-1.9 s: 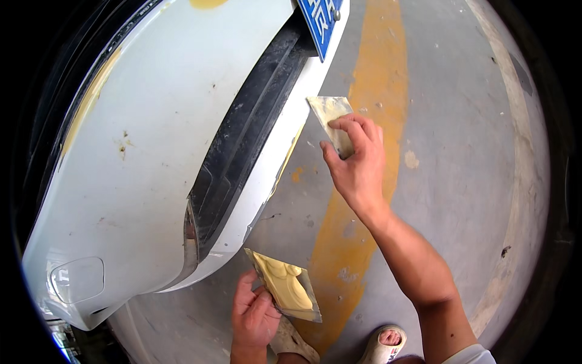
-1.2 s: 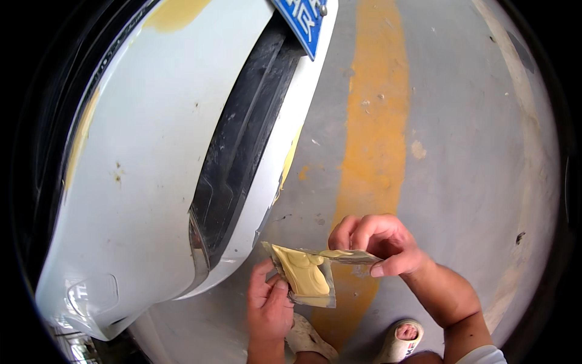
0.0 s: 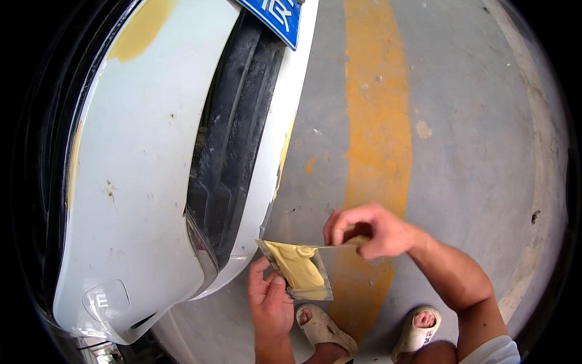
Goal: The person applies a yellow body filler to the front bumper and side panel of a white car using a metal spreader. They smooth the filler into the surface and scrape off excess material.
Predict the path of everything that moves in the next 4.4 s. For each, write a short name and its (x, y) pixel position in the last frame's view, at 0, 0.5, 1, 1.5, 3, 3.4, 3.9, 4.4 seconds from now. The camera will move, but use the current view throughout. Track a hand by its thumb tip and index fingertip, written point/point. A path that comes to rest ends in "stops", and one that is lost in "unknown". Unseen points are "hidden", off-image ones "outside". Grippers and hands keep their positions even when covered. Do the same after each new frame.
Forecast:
metal plate loaded with yellow filler: (298, 269) (274, 310) (305, 278) (310, 286) (326, 290) (325, 275) (319, 271) (316, 271)
thin metal spreader: (332, 246) (290, 199) (329, 185) (312, 264) (328, 224) (292, 224) (292, 219) (292, 219)
left hand: (279, 278)/(268, 253) (271, 309)/(257, 286) (288, 285)/(283, 258) (291, 293)/(286, 270) (308, 295)/(312, 279) (307, 279)/(312, 269) (301, 275)/(307, 263) (299, 274)/(305, 262)
right hand: (355, 247)/(339, 234) (300, 225)/(293, 203) (358, 211)/(341, 191) (331, 276)/(313, 257) (355, 238)/(324, 235) (301, 252)/(281, 244) (299, 250)/(283, 241) (297, 247)/(281, 241)

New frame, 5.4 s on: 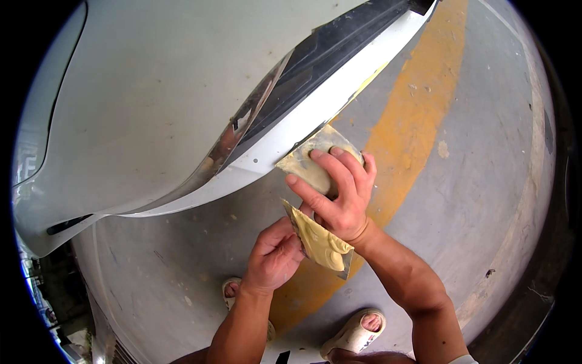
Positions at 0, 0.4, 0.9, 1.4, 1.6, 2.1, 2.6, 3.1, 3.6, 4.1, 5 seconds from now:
metal plate loaded with yellow filler: (319, 241) (318, 239) (325, 232) (322, 230) (326, 228) (320, 223) (318, 247) (319, 254) (290, 276) (293, 292) (191, 334)
thin metal spreader: (318, 159) (315, 158) (320, 164) (315, 159) (318, 158) (313, 154) (350, 171) (372, 219) (360, 215) (386, 241) (340, 285)
left hand: (295, 238)/(309, 221) (293, 236)/(306, 216) (300, 227)/(315, 212) (298, 225)/(313, 208) (302, 223)/(317, 205) (296, 219)/(312, 199) (296, 241)/(311, 226) (295, 254)/(308, 243) (259, 280)/(270, 258) (261, 290)/(283, 272) (179, 322)/(187, 324)
right hand: (310, 198)/(296, 178) (302, 197)/(295, 179) (306, 190)/(297, 178) (310, 182)/(303, 177) (315, 181)/(307, 178) (306, 179)/(300, 173) (354, 203)/(345, 179) (392, 230)/(377, 210) (370, 234)/(366, 214) (390, 261)/(392, 240) (348, 308)/(348, 284)

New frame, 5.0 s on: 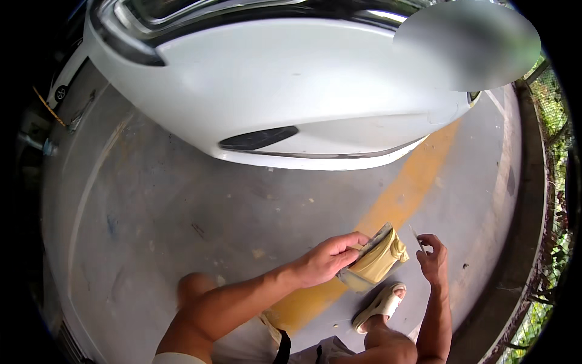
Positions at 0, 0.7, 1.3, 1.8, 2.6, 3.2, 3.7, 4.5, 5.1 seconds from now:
metal plate loaded with yellow filler: (375, 259) (355, 261) (198, 234) (255, 234) (316, 203) (276, 183) (276, 187) (272, 140) (290, 114)
thin metal spreader: (418, 241) (422, 281) (349, 231) (325, 265) (318, 236) (342, 207) (343, 193) (341, 163) (288, 77)
left hand: (357, 256)/(373, 251) (325, 262)/(342, 242) (175, 227)/(194, 209) (244, 219)/(261, 218) (300, 198)/(313, 187) (264, 181)/(276, 161) (260, 175)/(274, 168) (259, 129)/(276, 127) (265, 112)/(280, 97)
right hand: (423, 254)/(422, 240) (419, 293)/(425, 275) (353, 248)/(353, 233) (323, 281)/(329, 269) (308, 251)/(311, 236) (330, 220)/(349, 205) (338, 205)/(356, 188) (339, 177)/(347, 157) (307, 155)/(306, 138)

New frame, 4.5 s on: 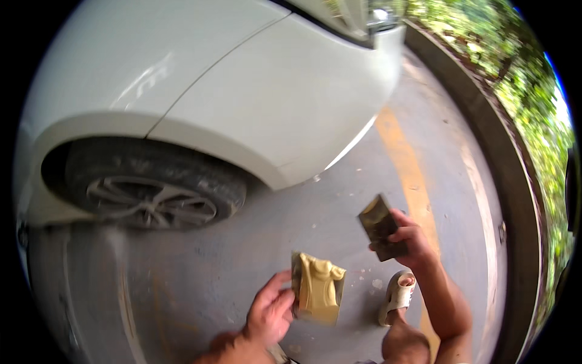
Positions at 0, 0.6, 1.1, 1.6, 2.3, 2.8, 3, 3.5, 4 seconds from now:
metal plate loaded with yellow filler: (318, 288) (338, 270) hidden hidden hidden hidden hidden hidden hidden
thin metal spreader: (382, 227) (328, 264) hidden hidden hidden hidden hidden hidden hidden
left hand: (293, 292)/(303, 271) (308, 296)/(300, 261) unknown
right hand: (396, 242)/(379, 214) (338, 247)/(315, 230) unknown

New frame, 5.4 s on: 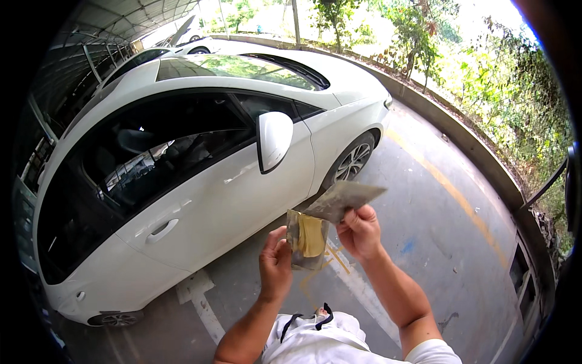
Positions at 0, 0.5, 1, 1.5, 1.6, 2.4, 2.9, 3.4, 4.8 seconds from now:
metal plate loaded with yellow filler: (307, 240) (336, 260) (326, 225) (344, 211) (343, 208) (324, 161) (316, 205) (315, 212) hidden
thin metal spreader: (344, 201) (357, 250) (402, 230) (366, 236) (365, 238) (346, 226) (302, 241) (307, 223) (317, 212)
left hand: (287, 244)/(287, 230) (322, 255)/(332, 237) (307, 226)/(311, 208) (327, 222)/(328, 201) (327, 219)/(326, 199) (319, 158)/(320, 144) (315, 205)/(321, 196) (309, 224)/(314, 220) (306, 235)/(309, 228)
right hand: (349, 213)/(347, 206) (365, 252)/(350, 234) (397, 238)/(401, 228) (365, 257)/(356, 240) (364, 258)/(353, 241) (347, 228)/(347, 222) (302, 241)/(302, 238) (307, 224)/(306, 223) (314, 216)/(317, 213)

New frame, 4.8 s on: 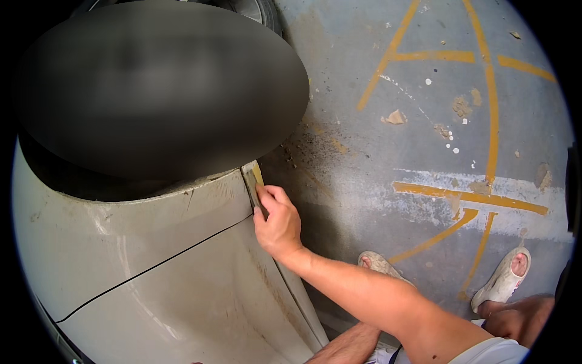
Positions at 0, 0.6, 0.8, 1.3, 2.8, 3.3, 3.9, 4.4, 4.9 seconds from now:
metal plate loaded with yellow filler: hidden hidden hidden outside (213, 360) (212, 360) (212, 360) (212, 363) outside
thin metal spreader: (256, 189) (272, 211) (262, 235) (267, 243) (295, 211) (274, 203) (280, 247) (264, 259) (273, 257)
left hand: outside outside outside outside outside outside/(208, 363) outside outside outside
right hand: (261, 208)/(260, 186) (279, 229)/(275, 210) (271, 253)/(266, 232) (276, 262)/(272, 243) (300, 216)/(298, 211) (280, 218)/(276, 204) (286, 253)/(281, 234) (276, 278)/(270, 259) (279, 277)/(277, 257)

